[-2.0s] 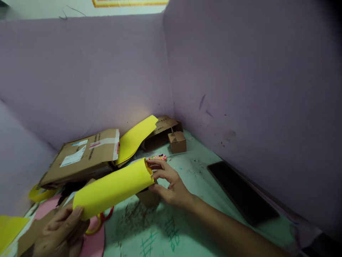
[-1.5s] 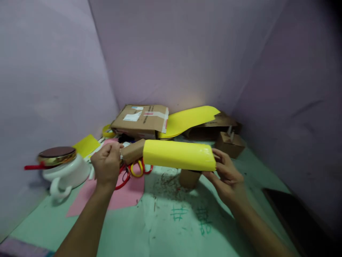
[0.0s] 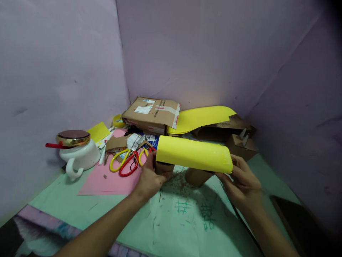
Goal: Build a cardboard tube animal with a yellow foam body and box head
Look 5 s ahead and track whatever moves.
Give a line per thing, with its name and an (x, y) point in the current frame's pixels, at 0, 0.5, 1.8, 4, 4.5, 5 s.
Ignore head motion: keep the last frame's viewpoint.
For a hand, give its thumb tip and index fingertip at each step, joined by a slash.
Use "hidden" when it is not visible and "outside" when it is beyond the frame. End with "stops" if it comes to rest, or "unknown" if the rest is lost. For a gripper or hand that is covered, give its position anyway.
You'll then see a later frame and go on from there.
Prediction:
yellow foam-covered tube: (193, 154) (191, 153) (183, 149) (163, 149) (169, 150) (177, 152)
small cardboard box head with ears: (242, 147) (242, 147) (242, 147) (238, 142) (284, 124) (251, 131)
left hand: (172, 172)/(162, 154) (174, 172)/(166, 155) (167, 158)/(159, 159) (166, 143)/(161, 129) unknown
right hand: (216, 171)/(212, 163) (218, 170)/(208, 163) (209, 169)/(213, 164) (245, 135)/(243, 132) (303, 129)/(291, 98) (263, 141)/(251, 108)

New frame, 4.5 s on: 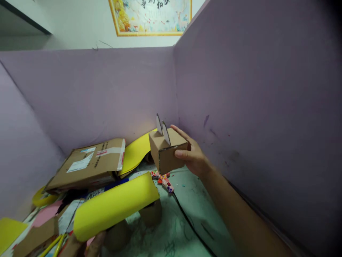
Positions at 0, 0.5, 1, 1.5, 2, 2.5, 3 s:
yellow foam-covered tube: (116, 205) (122, 204) (123, 200) (123, 199) (126, 199) (122, 199) (119, 200)
small cardboard box head with ears: (168, 149) (153, 162) (149, 164) stops
right hand: (174, 151)/(171, 126) (159, 170)/(156, 139) (155, 173)/(153, 139) stops

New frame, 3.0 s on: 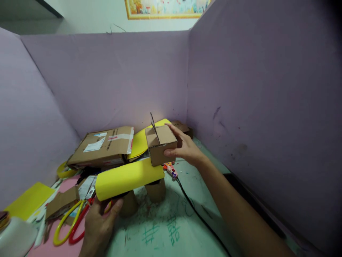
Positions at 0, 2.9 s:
yellow foam-covered tube: (129, 178) (112, 163)
small cardboard box head with ears: (161, 144) (186, 152)
left hand: (119, 198)/(112, 189) (91, 184)/(92, 188)
right hand: (164, 154)/(162, 125) (152, 165)/(147, 155)

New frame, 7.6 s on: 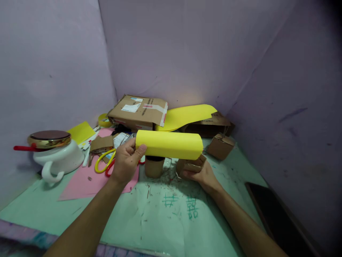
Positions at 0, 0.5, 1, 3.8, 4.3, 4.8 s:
yellow foam-covered tube: (169, 144) (166, 142) (164, 141) (136, 131) (132, 137) (137, 138)
left hand: (147, 145)/(149, 139) (149, 144)/(146, 142) (151, 144)/(145, 139) (121, 138)/(120, 131) (123, 141)/(117, 137) (135, 160)/(131, 138)
right hand: (182, 172)/(185, 155) (182, 172)/(190, 148) (183, 170)/(189, 149) (186, 170)/(191, 149) (180, 172)/(187, 149) (184, 176)/(192, 146)

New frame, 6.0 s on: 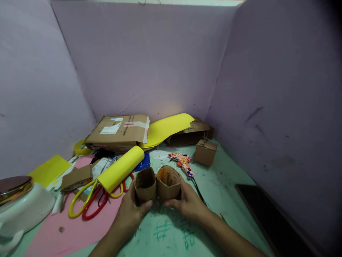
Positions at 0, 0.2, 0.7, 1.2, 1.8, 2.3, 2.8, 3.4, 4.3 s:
narrower brown cardboard tube: (145, 186) (145, 185) (133, 178) (146, 177) (143, 172) stops
wider brown cardboard tube: (168, 183) (168, 183) (174, 181) (171, 184) (162, 189) (159, 185) (160, 190) (156, 186) (164, 193)
left hand: (154, 197)/(146, 178) (153, 197)/(145, 178) (141, 186)/(127, 172) (136, 185)/(134, 175) (152, 191)/(149, 203) (152, 193)/(151, 207) (156, 201)/(157, 200) (151, 198)/(152, 205) (161, 207)/(164, 216)
right hand: (163, 205)/(165, 170) (163, 205)/(165, 170) (174, 194)/(170, 174) (177, 203)/(172, 180) (169, 209)/(165, 180) (170, 190)/(170, 196) (169, 197)/(169, 206) (164, 206)/(163, 195) (170, 210)/(167, 196)

